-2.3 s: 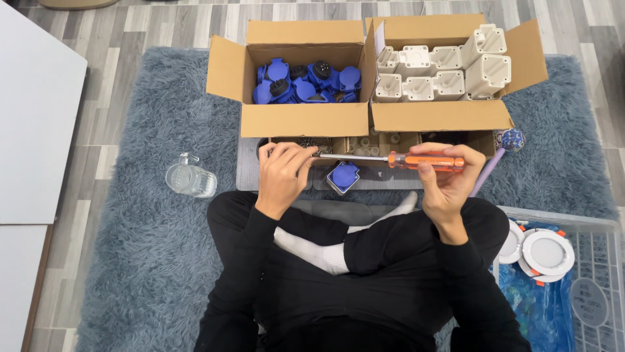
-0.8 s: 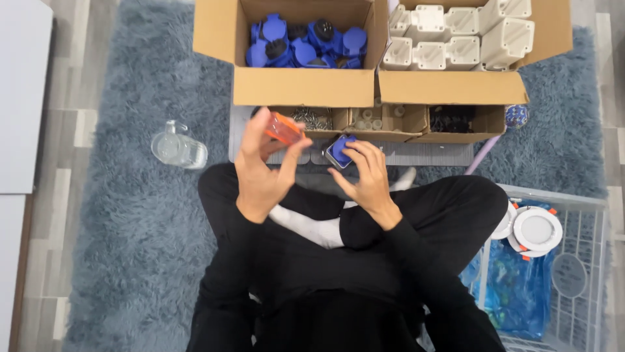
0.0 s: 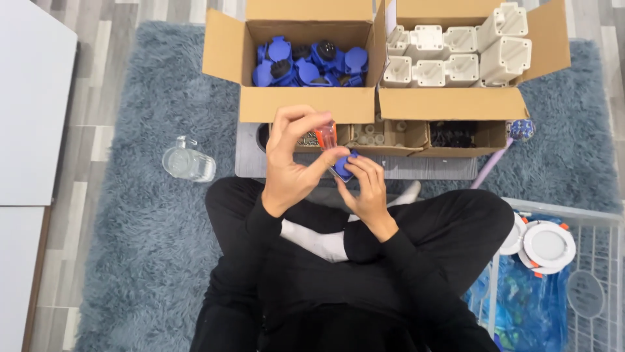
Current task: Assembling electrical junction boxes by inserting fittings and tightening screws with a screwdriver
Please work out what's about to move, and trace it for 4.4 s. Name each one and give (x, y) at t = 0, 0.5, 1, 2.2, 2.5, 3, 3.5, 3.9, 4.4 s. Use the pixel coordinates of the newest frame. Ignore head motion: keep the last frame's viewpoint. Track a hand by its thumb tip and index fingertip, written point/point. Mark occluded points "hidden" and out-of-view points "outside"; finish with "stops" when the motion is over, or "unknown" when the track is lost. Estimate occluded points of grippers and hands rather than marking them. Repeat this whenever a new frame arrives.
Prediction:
orange-handled screwdriver: (326, 138) (336, 142) stops
left hand: (349, 150)/(328, 111) (332, 141)/(351, 115) (333, 141)/(348, 116) (336, 145)/(353, 121) (347, 147)/(352, 121) (350, 146)/(353, 119) (348, 148)/(352, 119) (353, 152)/(347, 121) (354, 153)/(347, 121)

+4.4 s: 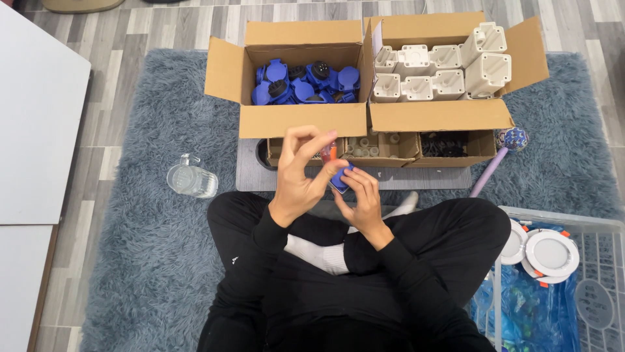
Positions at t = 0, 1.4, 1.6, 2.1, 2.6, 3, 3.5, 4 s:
orange-handled screwdriver: (330, 153) (330, 148) (327, 149) (329, 151) (329, 151) (327, 150) (317, 147) (267, 148)
left hand: (345, 161)/(335, 131) (335, 155)/(337, 126) (336, 155)/(334, 126) (328, 153)/(336, 128) (327, 153)/(335, 127) (330, 156)/(334, 129) (326, 156)/(314, 121) (274, 151)/(234, 133)

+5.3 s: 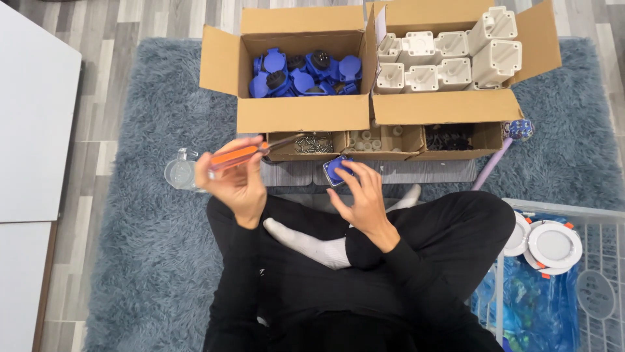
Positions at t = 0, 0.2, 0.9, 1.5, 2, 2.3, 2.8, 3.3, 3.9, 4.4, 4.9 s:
orange-handled screwdriver: (256, 151) (242, 162) (249, 181) (267, 196) (266, 199) (260, 198) (262, 185) (287, 169) (324, 172) (330, 169) (334, 173)
small metal screw: hidden (320, 145) (329, 166) (343, 185) (343, 190) (339, 193) (322, 188) hidden hidden hidden hidden
left hand: (259, 150)/(207, 150) (237, 163)/(174, 163) (239, 180)/(173, 177) (258, 197)/(194, 187) (261, 202)/(195, 192) (255, 199)/(187, 190) (267, 187)/(201, 165) (298, 176)/(252, 144) (346, 190)/(324, 152) (326, 173)/(339, 149) (334, 175)/(343, 154)
right hand: (329, 187)/(335, 168) (332, 175)/(341, 152) (332, 169)/(330, 159) (352, 182)/(349, 177) (349, 190)/(348, 184) (343, 196)/(342, 186) (329, 190)/(339, 171) stops

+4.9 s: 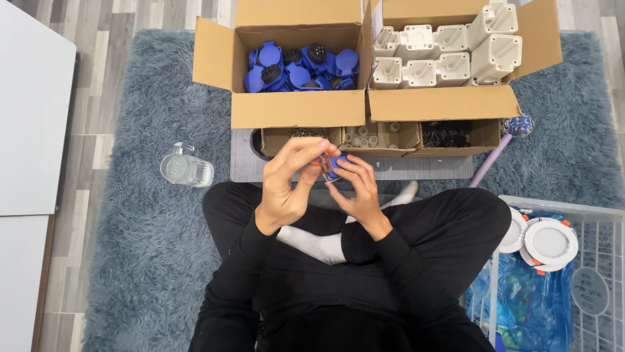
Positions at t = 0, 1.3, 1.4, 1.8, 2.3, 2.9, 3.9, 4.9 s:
left hand: (323, 165)/(332, 144) (334, 171)/(324, 141) (331, 170)/(323, 141) (333, 175)/(328, 144) (322, 171)/(328, 143) (334, 169)/(326, 142) (335, 170)/(329, 141) (327, 166)/(326, 138)

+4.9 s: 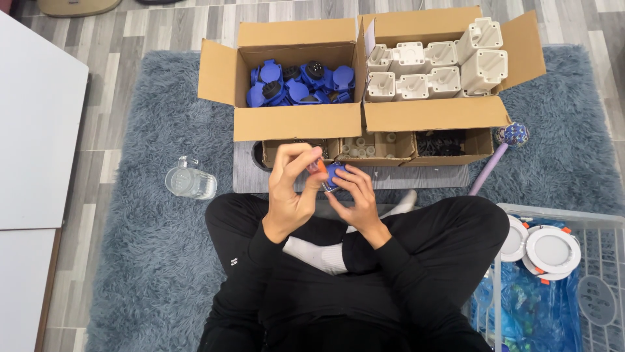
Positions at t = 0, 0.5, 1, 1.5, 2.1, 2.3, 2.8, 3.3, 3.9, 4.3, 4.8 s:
orange-handled screwdriver: (317, 167) (317, 166) (320, 167) (319, 169) (323, 171) (321, 170) (320, 169) (320, 169) (326, 173) (330, 215) (345, 320)
left hand: (325, 174)/(322, 147) (329, 173)/(320, 145) (325, 172)/(325, 147) (318, 172)/(326, 144) (325, 175)/(332, 149) (335, 178)/(327, 151) (334, 174)/(326, 148) (332, 175)/(323, 148) (331, 174)/(319, 138) (337, 218)/(322, 169) (341, 324)/(373, 306)

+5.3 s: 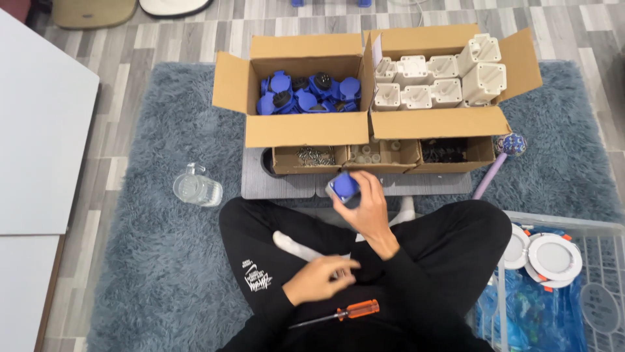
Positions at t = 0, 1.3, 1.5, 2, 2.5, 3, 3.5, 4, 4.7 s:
white junction box with blue socket lid: (345, 189) (353, 250) (354, 244) (351, 251) (354, 246) (350, 251) (357, 250) (356, 255) (364, 248)
left hand: (350, 280)/(356, 267) (344, 250)/(354, 231) (348, 268)/(350, 231) (344, 246)/(354, 234) (353, 266)/(355, 235) (336, 239)/(351, 234) (355, 269)/(357, 237) (343, 243)/(354, 237) (358, 273)/(355, 231)
right hand: (336, 196)/(353, 173) (353, 269)/(351, 237) (362, 257)/(362, 223) (353, 270)/(352, 235) (359, 249)/(357, 232) (353, 268)/(353, 235) (359, 257)/(360, 229) (360, 271)/(358, 240) (363, 259)/(367, 225)

